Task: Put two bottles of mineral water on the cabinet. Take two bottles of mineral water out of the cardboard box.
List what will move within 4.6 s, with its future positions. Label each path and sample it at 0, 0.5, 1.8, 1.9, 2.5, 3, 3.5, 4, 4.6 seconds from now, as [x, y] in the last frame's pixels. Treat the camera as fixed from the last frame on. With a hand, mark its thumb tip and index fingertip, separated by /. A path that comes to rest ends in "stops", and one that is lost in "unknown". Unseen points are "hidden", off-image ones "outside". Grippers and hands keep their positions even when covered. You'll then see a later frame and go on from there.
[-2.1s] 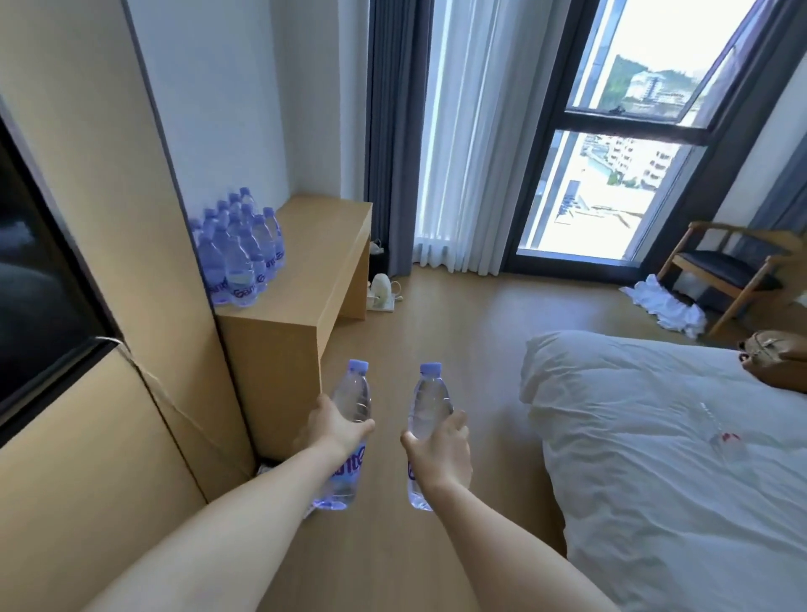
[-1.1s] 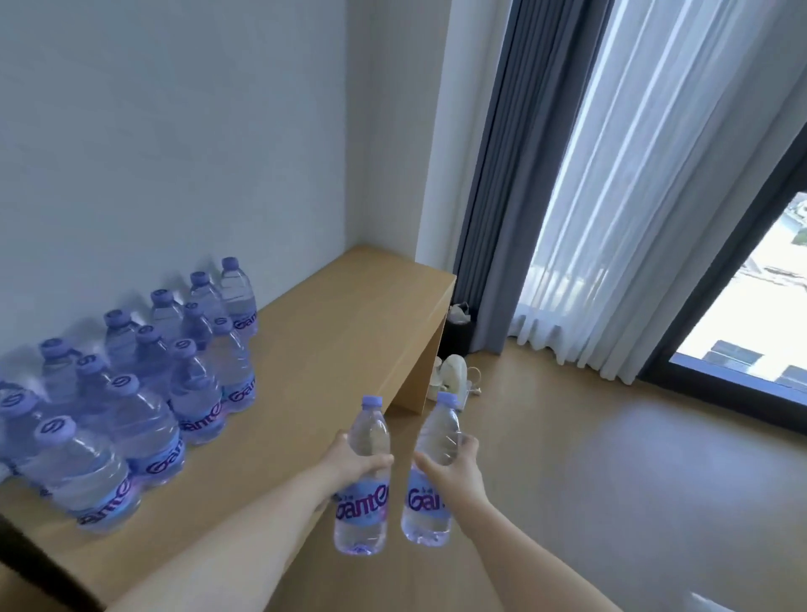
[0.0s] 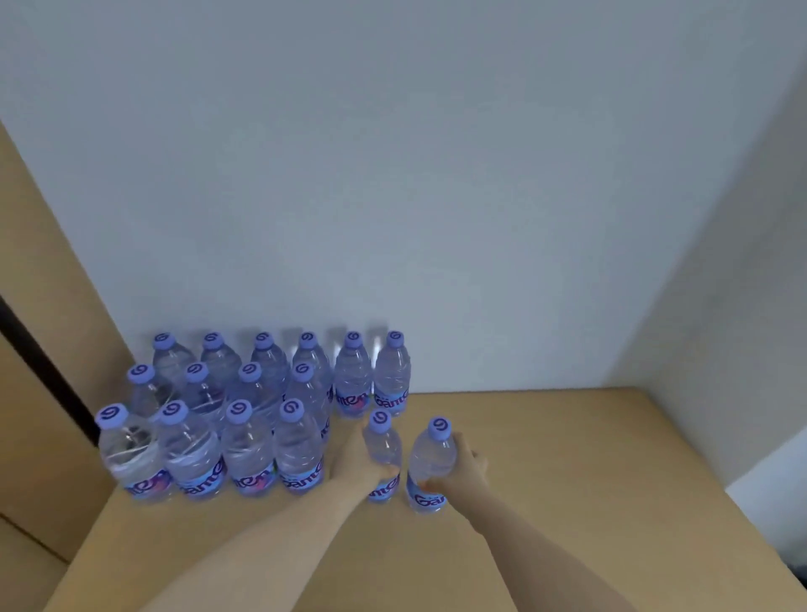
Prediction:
clear water bottle with blue cap: [381, 457] [366, 424] [356, 407] [356, 407] [356, 407] hidden hidden hidden hidden
clear water bottle with blue cap: [431, 467] [406, 430] [397, 406] [397, 406] [397, 406] hidden hidden hidden hidden
left hand: [399, 472]/[383, 437] [379, 431]/[353, 415] [352, 486]/[359, 485] [345, 504]/[350, 506] outside unknown
right hand: [422, 480]/[437, 440] [393, 437]/[407, 412] [384, 467]/[391, 453] [375, 478]/[379, 466] outside outside unknown

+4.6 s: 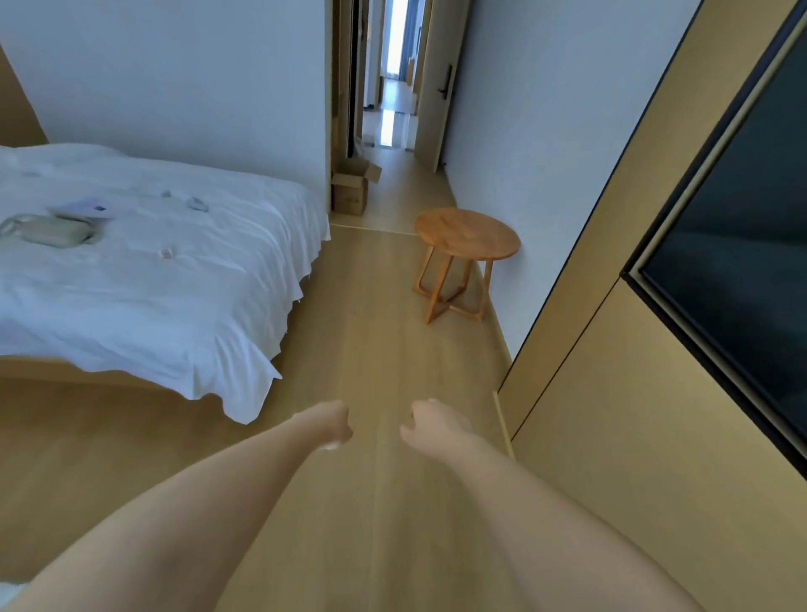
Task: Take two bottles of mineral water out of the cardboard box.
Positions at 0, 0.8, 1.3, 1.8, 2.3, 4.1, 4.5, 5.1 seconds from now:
left hand: [337, 424]/[338, 427] [353, 252]/[352, 257] [347, 201]/[350, 202] [354, 178]/[356, 178] [361, 152]/[361, 158] [369, 111]/[369, 107] [362, 110]/[363, 106] [351, 118]/[353, 120]
right hand: [401, 425]/[415, 418] [392, 240]/[399, 247] [388, 191]/[392, 197] [382, 170]/[387, 175] [384, 149]/[387, 154] [386, 114]/[386, 118] [375, 112]/[377, 115] [358, 117]/[360, 120]

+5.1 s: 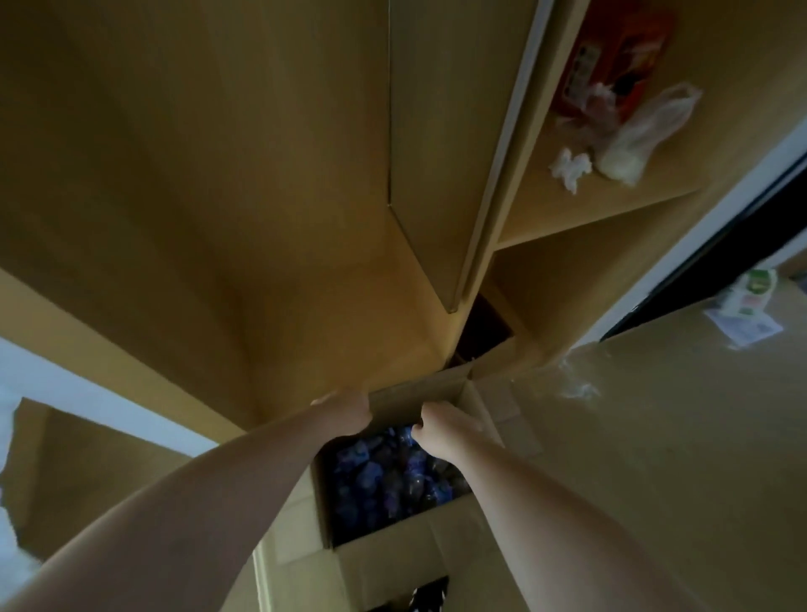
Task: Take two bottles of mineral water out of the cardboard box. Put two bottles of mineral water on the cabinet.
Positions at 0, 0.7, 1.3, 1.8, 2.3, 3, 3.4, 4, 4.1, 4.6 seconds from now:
clear water bottle with blue cap: hidden [376, 452] [375, 469] [388, 477] [400, 474] [392, 477] [377, 466] [336, 475] [323, 481] outside
clear water bottle with blue cap: hidden [456, 445] [456, 445] [456, 445] [456, 445] [454, 442] [413, 461] [370, 475] [358, 472] [192, 608]
left hand: [366, 408]/[362, 424] [366, 460]/[370, 467] [378, 479]/[365, 465] [399, 476]/[394, 485] [409, 479]/[402, 469] [408, 476]/[393, 472] [395, 469]/[385, 467] [352, 472]/[356, 472] [342, 478]/[342, 474] outside
right hand: [416, 422]/[426, 436] [395, 470]/[400, 473] [393, 475]/[394, 481] [390, 460]/[392, 471] [402, 445]/[396, 457] [463, 434]/[457, 435] [410, 454]/[403, 462] [365, 478]/[358, 485] [347, 481]/[344, 479] outside/[177, 595]

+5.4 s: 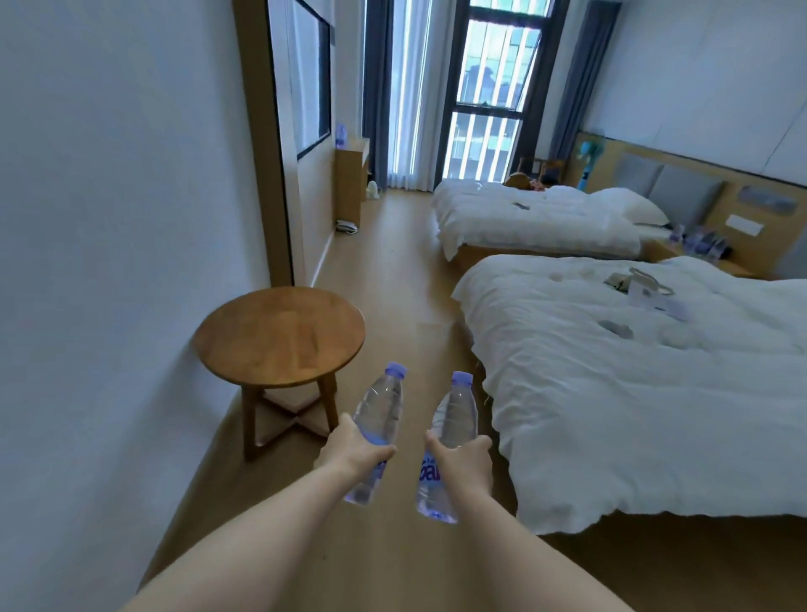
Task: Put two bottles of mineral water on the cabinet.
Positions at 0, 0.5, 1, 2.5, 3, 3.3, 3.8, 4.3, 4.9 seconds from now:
clear water bottle with blue cap: [375, 433] [369, 332] [378, 270] [407, 188] [407, 177] [409, 165] [398, 160] [396, 151] [391, 147]
clear water bottle with blue cap: [449, 447] [425, 328] [414, 267] [427, 183] [421, 173] [421, 160] [413, 156] [409, 149] [403, 141]
left hand: [399, 447]/[362, 426] [385, 336]/[359, 330] [391, 272]/[372, 270] [416, 186]/[405, 191] [415, 176]/[405, 180] [415, 165]/[407, 167] [404, 160]/[396, 161] [402, 150]/[394, 152] [395, 146]/[389, 147]
right hand: [426, 431]/[463, 442] [407, 322]/[433, 328] [401, 266]/[421, 269] [420, 184]/[430, 187] [416, 174]/[424, 177] [416, 161]/[424, 164] [408, 157]/[415, 159] [404, 150]/[410, 152] [399, 142]/[404, 144]

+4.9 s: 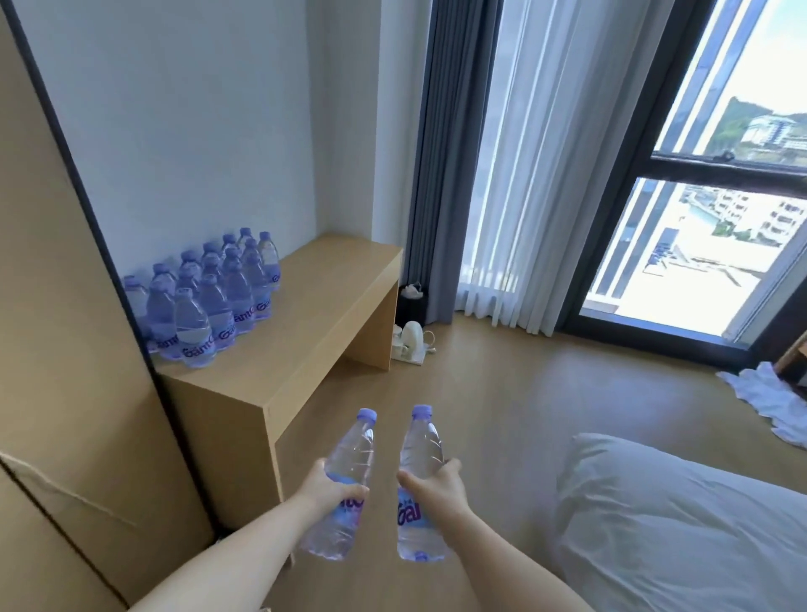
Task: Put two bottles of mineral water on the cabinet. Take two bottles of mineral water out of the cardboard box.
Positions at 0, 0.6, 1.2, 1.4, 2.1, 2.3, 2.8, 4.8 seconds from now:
clear water bottle with blue cap: [342, 486] [366, 329] [341, 286] [325, 275] [296, 268] [288, 271] [275, 272] hidden
clear water bottle with blue cap: [420, 485] [408, 331] [364, 278] [342, 273] [307, 265] [302, 264] [288, 266] hidden
left hand: [368, 497]/[342, 473] [384, 330]/[372, 331] [342, 274]/[350, 289] [333, 259]/[317, 274] [305, 270]/[289, 261] [297, 273]/[278, 265] [285, 279]/[280, 271] [345, 402]/[341, 414]
right hand: [400, 472]/[433, 471] [394, 324]/[415, 326] [353, 269]/[356, 279] [335, 266]/[334, 272] [310, 266]/[299, 265] [307, 266]/[295, 264] [292, 271]/[287, 266] [313, 356]/[320, 345]

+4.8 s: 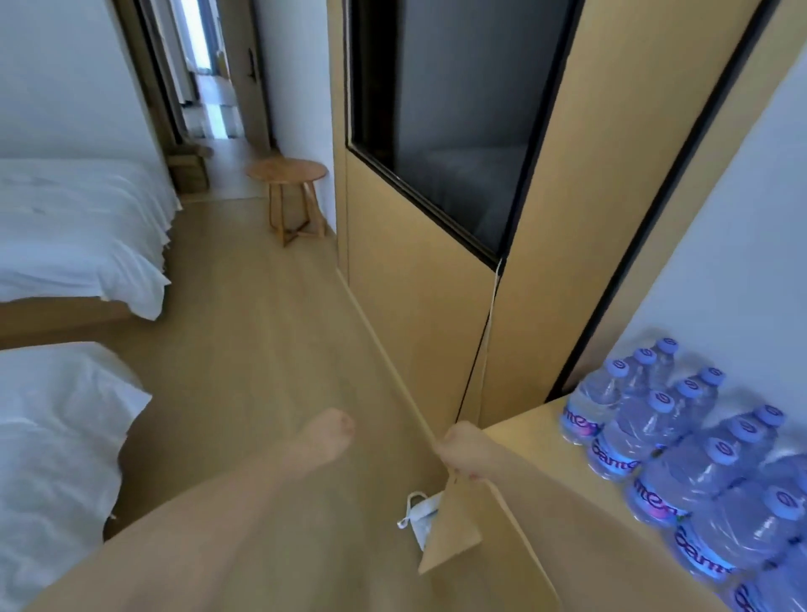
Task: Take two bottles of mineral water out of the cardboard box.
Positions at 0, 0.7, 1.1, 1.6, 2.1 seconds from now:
left hand: [347, 425]/[348, 431] [189, 326]/[199, 333] [170, 257]/[178, 265] [149, 216]/[148, 213] [160, 179]/[163, 182]
right hand: [438, 444]/[447, 459] [251, 318]/[260, 324] [218, 255]/[222, 246] [190, 206]/[196, 206] [189, 175]/[200, 182]

